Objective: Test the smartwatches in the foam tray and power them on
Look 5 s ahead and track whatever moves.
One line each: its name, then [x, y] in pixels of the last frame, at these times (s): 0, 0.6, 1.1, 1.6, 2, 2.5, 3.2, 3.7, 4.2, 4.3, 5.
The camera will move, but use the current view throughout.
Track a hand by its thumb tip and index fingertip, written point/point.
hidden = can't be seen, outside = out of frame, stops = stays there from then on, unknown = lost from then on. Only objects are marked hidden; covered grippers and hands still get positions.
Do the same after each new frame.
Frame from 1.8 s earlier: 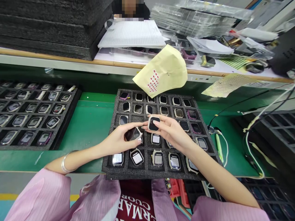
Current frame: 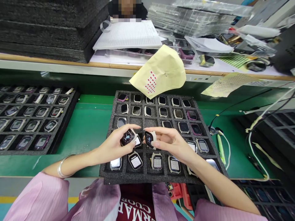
silver smartwatch: [150, 139] [149, 137] [150, 140] [149, 132] [150, 132] [150, 132] [152, 126] stops
silver smartwatch: [129, 137] [129, 137] [130, 139] [130, 133] [132, 133] [132, 132] [131, 134] [133, 137] stops
silver smartwatch: [167, 125] [167, 125] [167, 125] [167, 125] [167, 125] [167, 125] [165, 126] [164, 119] [155, 128] [156, 130] [157, 137]
left hand: [134, 142]/[140, 130] [136, 141]/[142, 130] [137, 142]/[142, 130] [136, 129]/[138, 127] [132, 132]/[138, 125] [134, 138]/[139, 126] [138, 141]/[140, 124] stops
right hand: [151, 143]/[144, 130] [150, 142]/[144, 130] [150, 143]/[144, 131] [151, 134]/[145, 121] [152, 134]/[148, 120] [149, 140]/[146, 119] [164, 127]/[163, 122] [163, 120]/[158, 113] [158, 130]/[151, 119] [159, 133]/[152, 122] [158, 140]/[151, 127]

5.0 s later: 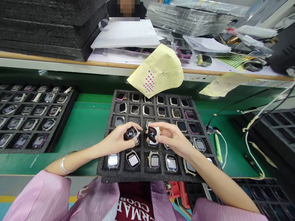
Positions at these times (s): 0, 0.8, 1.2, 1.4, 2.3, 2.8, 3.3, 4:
left hand: [136, 139]/[141, 129] [136, 137]/[142, 126] [135, 139]/[143, 126] [135, 139]/[142, 126] [136, 135]/[140, 124] [140, 135]/[143, 125] [141, 134]/[142, 128] [140, 145]/[142, 128]
right hand: [155, 138]/[149, 125] [154, 139]/[149, 126] [154, 140]/[148, 127] [154, 141]/[147, 128] [152, 136]/[147, 119] [152, 134]/[147, 121] [155, 130]/[147, 122] [150, 144]/[147, 123]

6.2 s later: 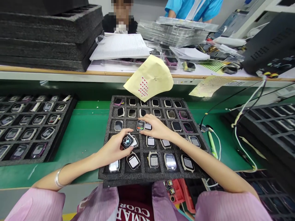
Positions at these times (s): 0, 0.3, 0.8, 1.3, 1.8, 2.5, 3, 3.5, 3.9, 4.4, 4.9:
silver smartwatch: [128, 141] [124, 136] hidden hidden hidden hidden hidden hidden hidden hidden hidden
silver smartwatch: [141, 125] [144, 121] [139, 134] [159, 124] [204, 101] [205, 101] [205, 102] [205, 101] [205, 110] [225, 138] [242, 172]
left hand: [132, 147]/[134, 132] [125, 141]/[130, 127] [140, 137]/[138, 137] [166, 125]/[158, 127] [209, 103]/[198, 103] [209, 102]/[205, 100] [207, 103]/[203, 101] [209, 103]/[204, 101] [210, 109]/[201, 113] [232, 136]/[217, 141] [247, 167]/[222, 168]
right hand: [141, 132]/[137, 120] [144, 127]/[142, 117] [138, 144]/[136, 128] [211, 99]/[203, 103] [208, 97]/[205, 94] [214, 94]/[206, 93] [211, 95]/[206, 93] [209, 92]/[206, 94] [225, 105]/[225, 107] [245, 135]/[248, 136] [255, 167]/[256, 168]

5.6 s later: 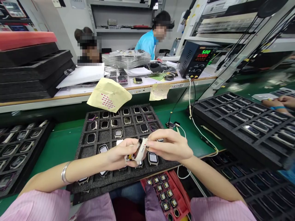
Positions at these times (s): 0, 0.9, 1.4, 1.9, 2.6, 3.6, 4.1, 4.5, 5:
silver smartwatch: hidden hidden [53, 124] [48, 128] [75, 131] [91, 138] [94, 141] [95, 143] [91, 142]
silver smartwatch: [141, 150] [89, 128] hidden hidden hidden hidden hidden hidden hidden
silver smartwatch: hidden hidden hidden hidden hidden [108, 135] [108, 138] stops
left hand: [139, 147]/[142, 154] [79, 126]/[92, 130] [53, 109]/[63, 112] [54, 114]/[56, 117] [78, 133]/[82, 120] [96, 139]/[98, 128] [99, 143]/[100, 134] [99, 145]/[101, 136] [96, 143]/[98, 135]
right hand: [149, 147]/[144, 146] [90, 137]/[85, 121] outside unknown

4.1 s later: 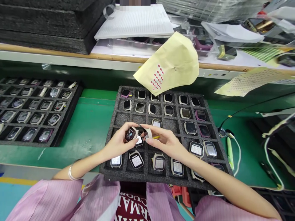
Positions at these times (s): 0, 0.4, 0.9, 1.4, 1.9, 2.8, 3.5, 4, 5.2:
silver smartwatch: [131, 134] [132, 136] [128, 133] [129, 136] [129, 133] [129, 129] [129, 132] [129, 134] [108, 131]
silver smartwatch: [147, 134] [146, 137] [148, 137] [149, 138] [149, 136] [147, 135] [147, 146] [150, 142] [131, 140]
left hand: [138, 138]/[139, 126] [138, 141]/[141, 129] [134, 137]/[137, 127] [134, 137]/[138, 128] [134, 137]/[138, 127] [134, 135]/[135, 122] [132, 138]/[135, 126] [130, 142]/[136, 126] [112, 137]/[115, 121]
right hand: [146, 140]/[140, 125] [146, 142]/[139, 128] [150, 140]/[142, 127] [151, 142]/[142, 128] [148, 142]/[141, 129] [151, 136]/[141, 124] [143, 157]/[138, 139] [146, 151]/[141, 138] [128, 153]/[123, 130]

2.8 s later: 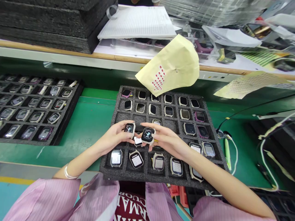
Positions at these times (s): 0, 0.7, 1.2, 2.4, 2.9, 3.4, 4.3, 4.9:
silver smartwatch: [130, 129] [129, 132] [130, 134] [109, 130] [97, 136] [117, 142] [99, 131] [143, 123]
silver smartwatch: [148, 135] [147, 146] [150, 142] [132, 139] [118, 140] stops
silver smartwatch: [189, 129] [189, 129] [189, 129] [189, 129] [189, 129] [189, 129] [189, 129] [184, 136]
black foam tray of smartwatches: [164, 134] [164, 134] [164, 134] [164, 134] [164, 134] [162, 137] [158, 142] [160, 141]
left hand: [135, 134]/[135, 122] [133, 138]/[135, 126] [131, 142]/[136, 125] [113, 136]/[116, 120] [103, 141]/[104, 124] [122, 145]/[122, 129] [108, 133]/[104, 120] [148, 128]/[152, 114]
right hand: [151, 136]/[141, 124] [143, 156]/[138, 139] [146, 151]/[141, 137] [129, 152]/[124, 129] [129, 149]/[122, 131] [164, 188]/[161, 159] [214, 151]/[207, 142] [183, 137]/[184, 128]

